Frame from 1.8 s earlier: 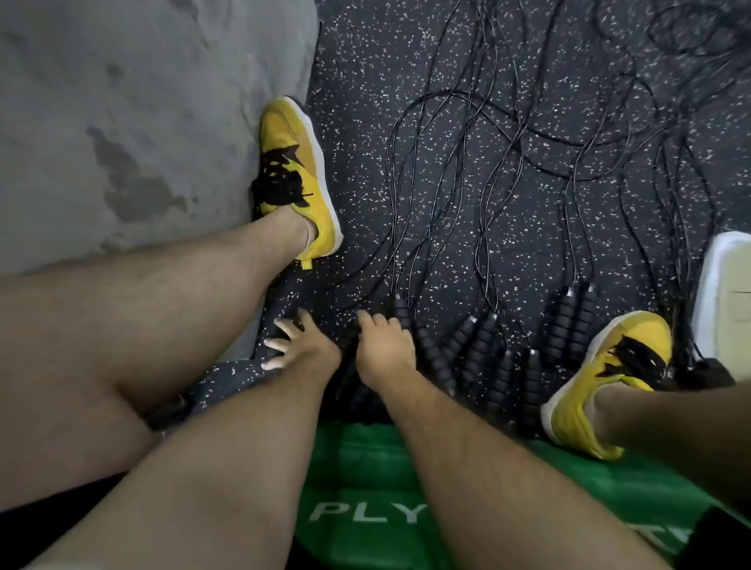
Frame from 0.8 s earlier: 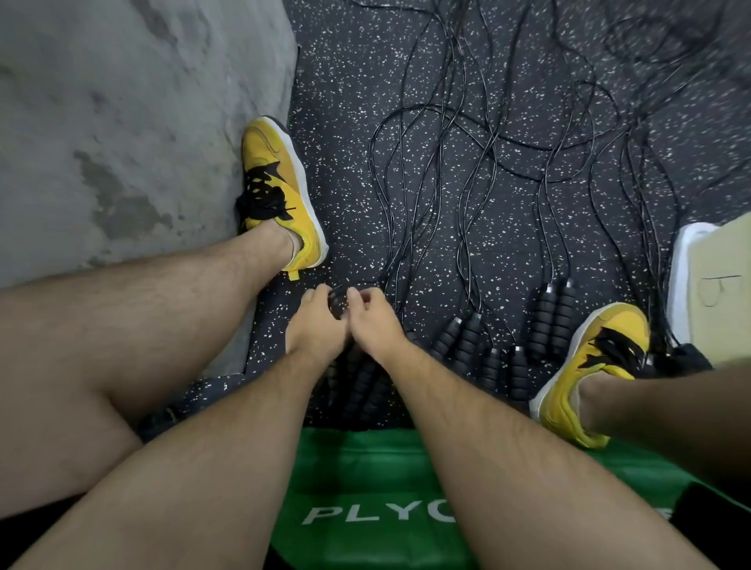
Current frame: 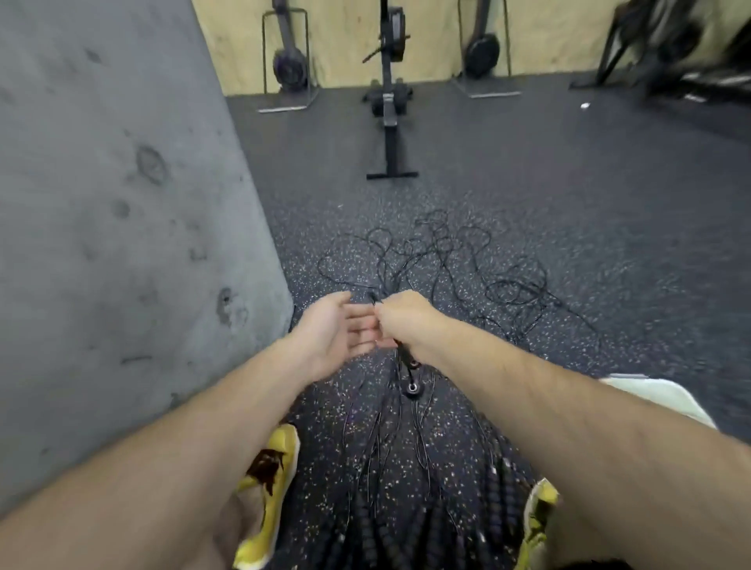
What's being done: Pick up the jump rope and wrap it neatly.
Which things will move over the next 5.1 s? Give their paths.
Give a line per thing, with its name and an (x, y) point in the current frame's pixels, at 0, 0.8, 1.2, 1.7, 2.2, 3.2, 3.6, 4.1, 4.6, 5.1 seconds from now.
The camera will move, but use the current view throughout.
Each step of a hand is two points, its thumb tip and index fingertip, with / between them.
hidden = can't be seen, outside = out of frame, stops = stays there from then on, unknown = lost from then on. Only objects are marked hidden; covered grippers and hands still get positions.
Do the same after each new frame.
black jump rope with foam handles: (408, 367) (389, 370) (446, 350) (378, 399) (428, 404) (422, 414) (418, 413) (404, 414) stops
left hand: (349, 299)/(372, 315) (395, 281)/(412, 282) (372, 220)/(403, 243) (419, 257)/(431, 265) (390, 234)/(419, 255) (372, 204)/(401, 224) (397, 213)/(410, 216) (365, 183)/(394, 200) (403, 250)/(412, 257) (390, 215)/(402, 236)
right hand: (374, 314)/(369, 316) (404, 245)/(394, 255) (413, 248)/(398, 255) (420, 232)/(411, 248) (421, 204)/(406, 204) (399, 209)/(391, 214) (413, 205)/(397, 229) (388, 218)/(373, 209) (399, 212)/(391, 218) (393, 252)/(404, 263)

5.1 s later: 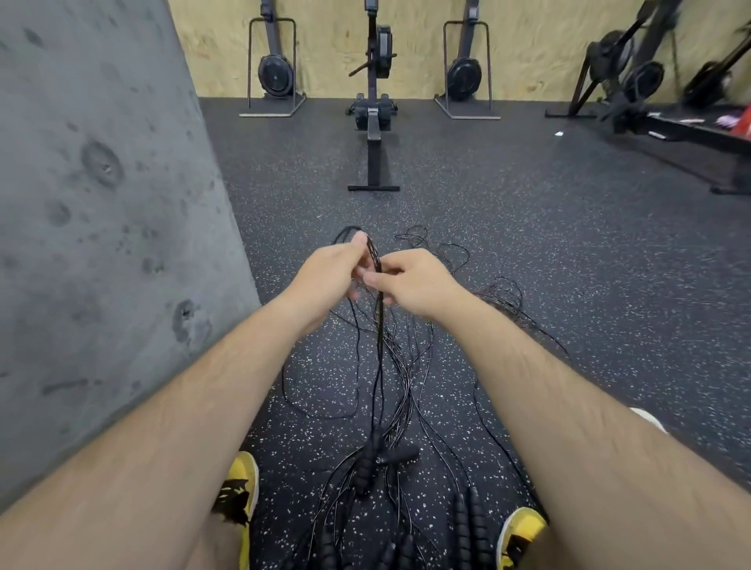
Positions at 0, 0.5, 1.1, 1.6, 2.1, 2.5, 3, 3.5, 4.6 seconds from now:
black jump rope with foam handles: (375, 462) (375, 461) (351, 441) (364, 404) (376, 389) (362, 371) (354, 352) (351, 333) (381, 278)
left hand: (367, 236)/(379, 259) (377, 267)/(368, 280) (367, 295)/(365, 300) (348, 229)/(365, 230) (368, 261)/(373, 273) (359, 275)/(380, 267) (369, 259)/(371, 274) (372, 269)/(383, 264) (368, 266)/(339, 242)
right hand: (369, 277)/(381, 289) (390, 238)/(373, 240) (362, 234)/(365, 256) (359, 269)/(373, 283) (384, 273)/(370, 269) (364, 260)/(380, 281) (372, 292)/(365, 283) (366, 258)/(370, 273) (392, 308)/(398, 273)

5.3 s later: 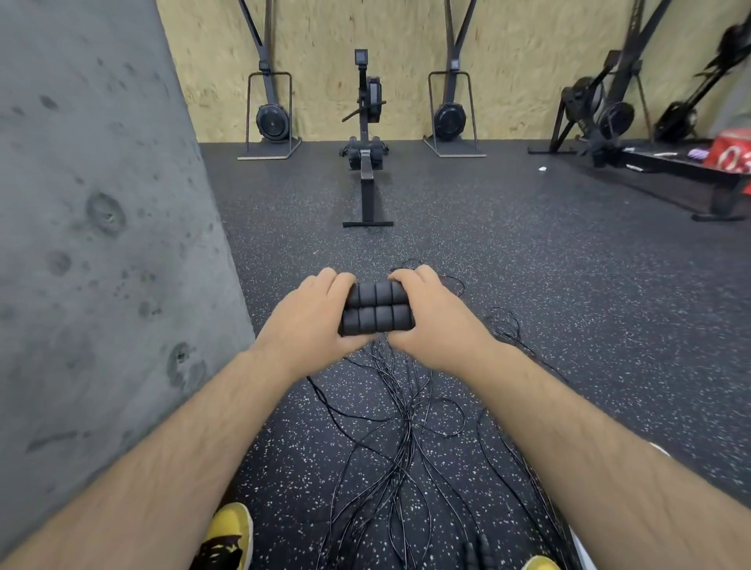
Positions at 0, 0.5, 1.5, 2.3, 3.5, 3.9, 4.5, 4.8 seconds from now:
black jump rope with foam handles: (377, 308) (372, 303) (315, 291) (344, 311) (361, 317) (360, 313) (359, 324) (373, 315)
left hand: (376, 335)/(353, 298) (383, 332)/(384, 258) (312, 317)/(311, 247) (347, 336)/(354, 272) (363, 342)/(371, 282) (368, 337)/(362, 273) (366, 348)/(367, 292) (379, 346)/(376, 271)
right hand: (390, 329)/(387, 285) (381, 324)/(383, 272) (307, 337)/(327, 351) (376, 300)/(387, 313) (367, 355)/(384, 286) (370, 338)/(394, 312) (396, 293)/(400, 301) (414, 262)/(402, 275)

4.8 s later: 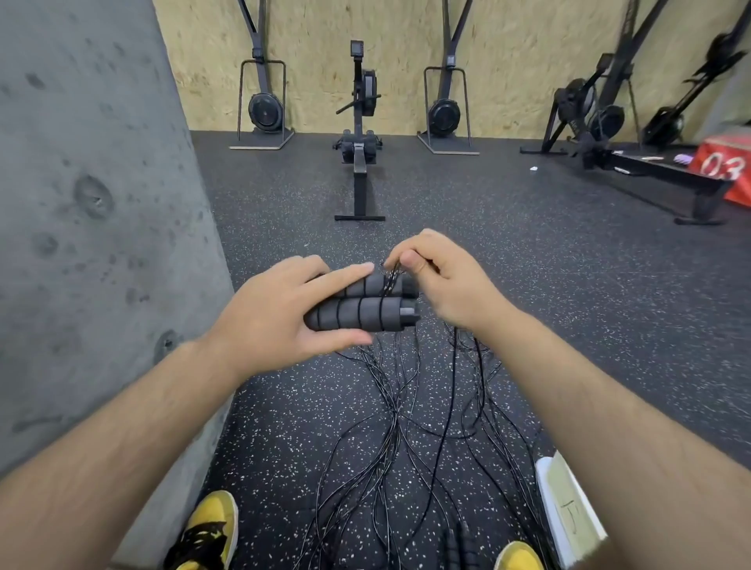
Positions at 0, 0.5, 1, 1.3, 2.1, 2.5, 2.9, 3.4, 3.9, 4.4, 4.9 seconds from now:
black jump rope with foam handles: (361, 303) (329, 267) (331, 304) (358, 330) (326, 288) (338, 315) (360, 333) (373, 326) (381, 307) (329, 278) (364, 337)
left hand: (366, 332)/(365, 261) (337, 289)/(321, 232) (336, 324)/(328, 274) (359, 355)/(365, 287) (332, 311)/(319, 253) (341, 337)/(340, 282) (356, 356)/(355, 291) (370, 351)/(353, 284) (375, 335)/(363, 260) (326, 302)/(306, 244) (358, 359)/(356, 296)
right hand: (402, 252)/(390, 265) (354, 306)/(349, 326) (365, 287)/(369, 292) (379, 279)/(374, 287) (350, 325)/(345, 353) (364, 295)/(377, 303) (381, 295)/(379, 300) (388, 273)/(370, 284) (380, 259)/(357, 286) (348, 325)/(343, 353) (387, 281)/(387, 287)

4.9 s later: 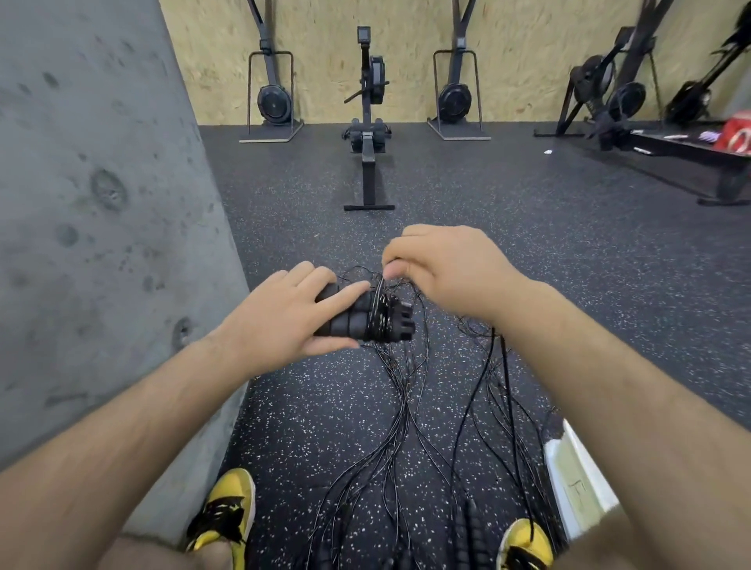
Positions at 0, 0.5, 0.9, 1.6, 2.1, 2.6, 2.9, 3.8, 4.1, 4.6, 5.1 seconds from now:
black jump rope with foam handles: (364, 316) (377, 292) (331, 275) (319, 270) (358, 320) (365, 286) (337, 277) (382, 305) (351, 284) (322, 287) (367, 327)
left hand: (358, 337)/(357, 278) (363, 318)/(357, 250) (321, 298)/(315, 242) (316, 295)/(302, 242) (338, 341)/(352, 278) (346, 315)/(341, 248) (317, 308)/(314, 245) (348, 342)/(363, 263) (308, 315)/(326, 250) (289, 316)/(309, 257) (323, 344)/(353, 287)
right hand: (384, 261)/(386, 268) (385, 322)/(380, 340) (342, 325)/(352, 350) (351, 304)/(363, 327) (367, 257)/(368, 261) (361, 316)/(367, 339) (328, 329)/(334, 350) (399, 298)/(394, 309) (320, 345)/(330, 355) (317, 305)/(336, 318) (359, 265)/(371, 272)

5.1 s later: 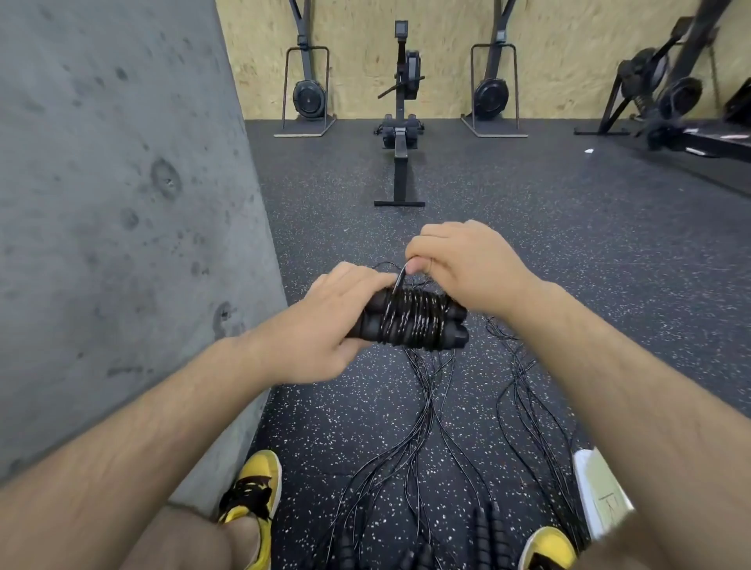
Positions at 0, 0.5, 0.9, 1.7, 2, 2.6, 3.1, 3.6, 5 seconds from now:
black jump rope with foam handles: (407, 320) (389, 242) (343, 204) (354, 224) (359, 225) (372, 225) (364, 230) (356, 232) (345, 247)
left hand: (364, 334)/(396, 279) (386, 280)/(359, 217) (341, 226)/(352, 179) (348, 261)/(351, 194) (371, 270)/(356, 195) (377, 259)/(372, 190) (356, 265)/(364, 200) (345, 270)/(356, 202) (356, 313)/(351, 228)
right hand: (403, 258)/(413, 266) (379, 292)/(368, 298) (342, 280)/(349, 238) (410, 228)/(400, 200) (395, 247)/(391, 236) (406, 251)/(411, 266) (378, 262)/(384, 274) (375, 264)/(371, 253) (327, 267)/(366, 258)

